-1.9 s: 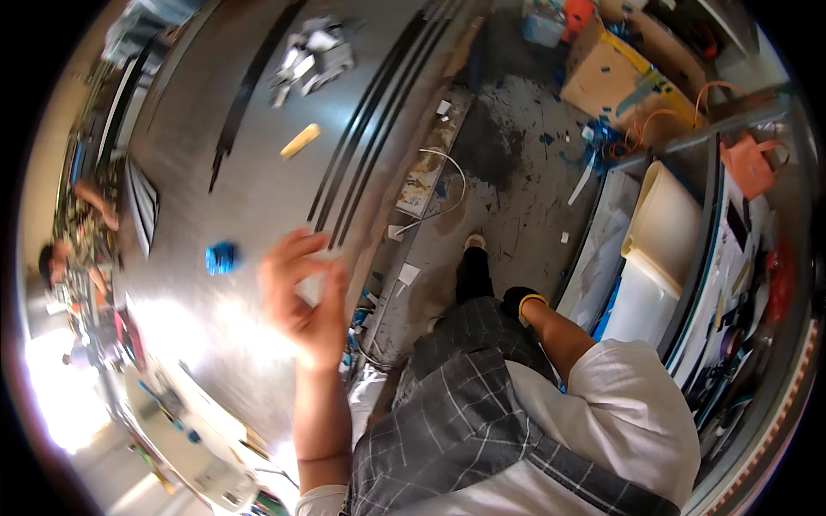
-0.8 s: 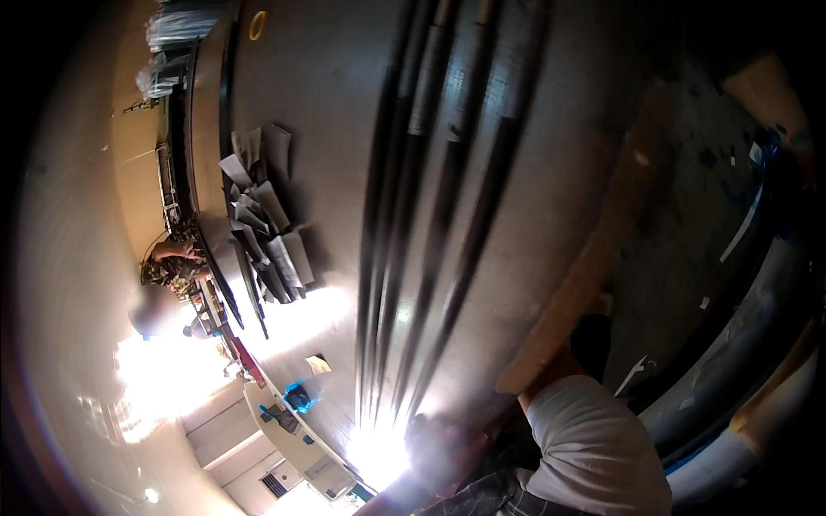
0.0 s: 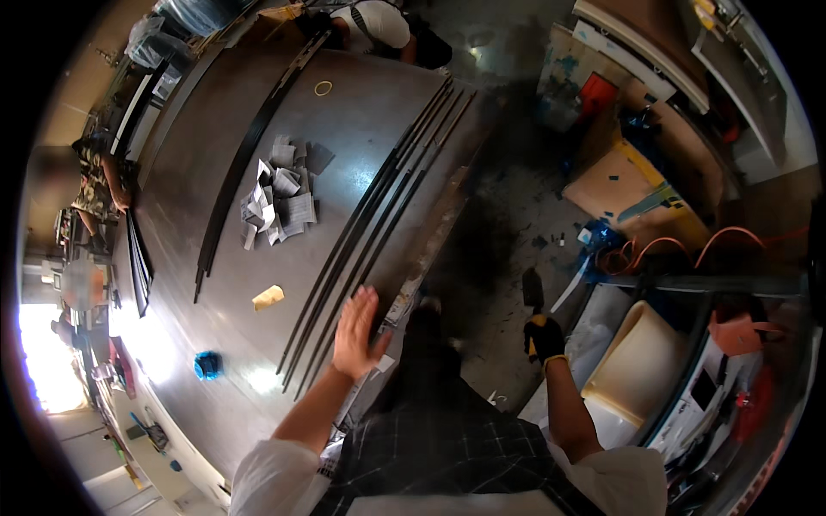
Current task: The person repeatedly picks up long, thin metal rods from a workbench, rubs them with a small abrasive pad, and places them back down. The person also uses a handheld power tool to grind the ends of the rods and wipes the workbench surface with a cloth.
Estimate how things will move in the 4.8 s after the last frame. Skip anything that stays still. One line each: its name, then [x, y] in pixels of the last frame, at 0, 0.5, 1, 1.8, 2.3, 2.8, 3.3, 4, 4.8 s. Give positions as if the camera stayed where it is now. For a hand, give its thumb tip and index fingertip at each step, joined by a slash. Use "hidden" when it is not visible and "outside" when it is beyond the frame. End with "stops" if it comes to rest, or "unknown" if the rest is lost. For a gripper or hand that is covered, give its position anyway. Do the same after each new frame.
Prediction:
metal pliers-like tool with yellow handle: [534, 304] [485, 197] [432, 158] [475, 131] [459, 144] [449, 170] [457, 156] [479, 140] [448, 182]
left hand: [383, 329]/[372, 292] [376, 251]/[341, 231] [380, 256]/[343, 235] [404, 117]/[374, 108] [391, 208]/[365, 186] unknown
right hand: [523, 324]/[528, 329] [495, 232]/[506, 207] [458, 182]/[461, 165] [498, 164]/[502, 152] [488, 171]/[492, 155] [484, 193]/[481, 170] [489, 183]/[490, 164] [504, 177]/[510, 170] [485, 201]/[483, 179]

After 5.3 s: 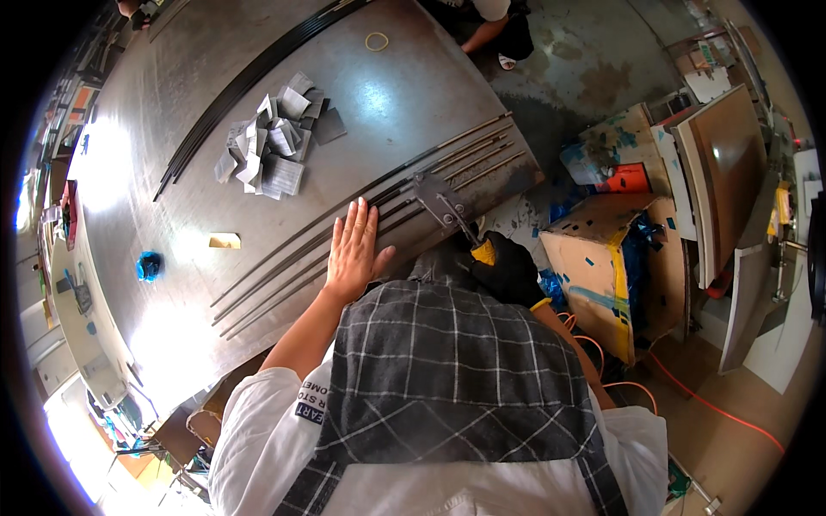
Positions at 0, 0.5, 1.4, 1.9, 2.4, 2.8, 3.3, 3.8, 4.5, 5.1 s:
metal pliers-like tool with yellow handle: [457, 218] [481, 209] [466, 226] [447, 233] [460, 226] [478, 218] [494, 222] [471, 238] [471, 237] [510, 240]
left hand: [390, 249]/[372, 206] [404, 186]/[385, 151] [384, 259]/[373, 220] [387, 256]/[370, 214] [385, 256]/[370, 214] [389, 229]/[371, 190] [441, 148]/[429, 116] [392, 266]/[387, 222] unknown
right hand: [472, 263]/[484, 235] [486, 260]/[498, 242] [481, 276]/[494, 253] [464, 274]/[479, 250] [473, 272]/[487, 248] [485, 268]/[497, 253] [494, 274]/[506, 264] [484, 284]/[496, 262] [480, 283]/[494, 258] [494, 289]/[506, 283]

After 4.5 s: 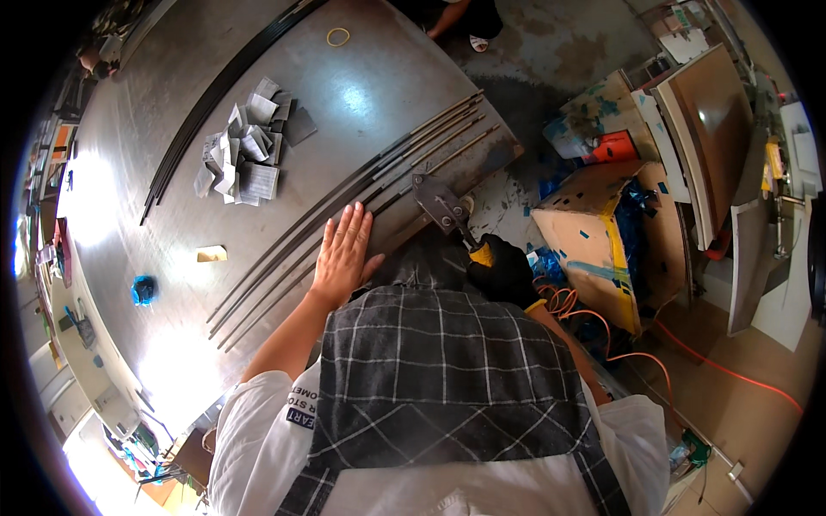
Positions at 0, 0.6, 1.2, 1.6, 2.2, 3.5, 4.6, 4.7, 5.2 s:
metal pliers-like tool with yellow handle: [456, 221] [496, 219] [481, 276] [427, 298] hidden hidden hidden hidden hidden
small yellow abrasive pad: [212, 254] [212, 254] [212, 254] hidden hidden [216, 251] [291, 319] [302, 311] [309, 296]
long thin dark rod: [371, 214] [361, 219] [361, 219] [361, 219] [361, 219] [361, 219] [361, 219] [361, 219] [334, 263]
long thin dark rod: [372, 197] [372, 197] [372, 197] [372, 197] [372, 197] [372, 197] [372, 197] [372, 197] [304, 256]
right hand: [470, 266]/[482, 239] [485, 271]/[497, 264] [473, 308]/[486, 301] [415, 314]/[423, 311] [302, 215]/[300, 214] [439, 311]/[440, 303] [450, 174]/[454, 132] stops

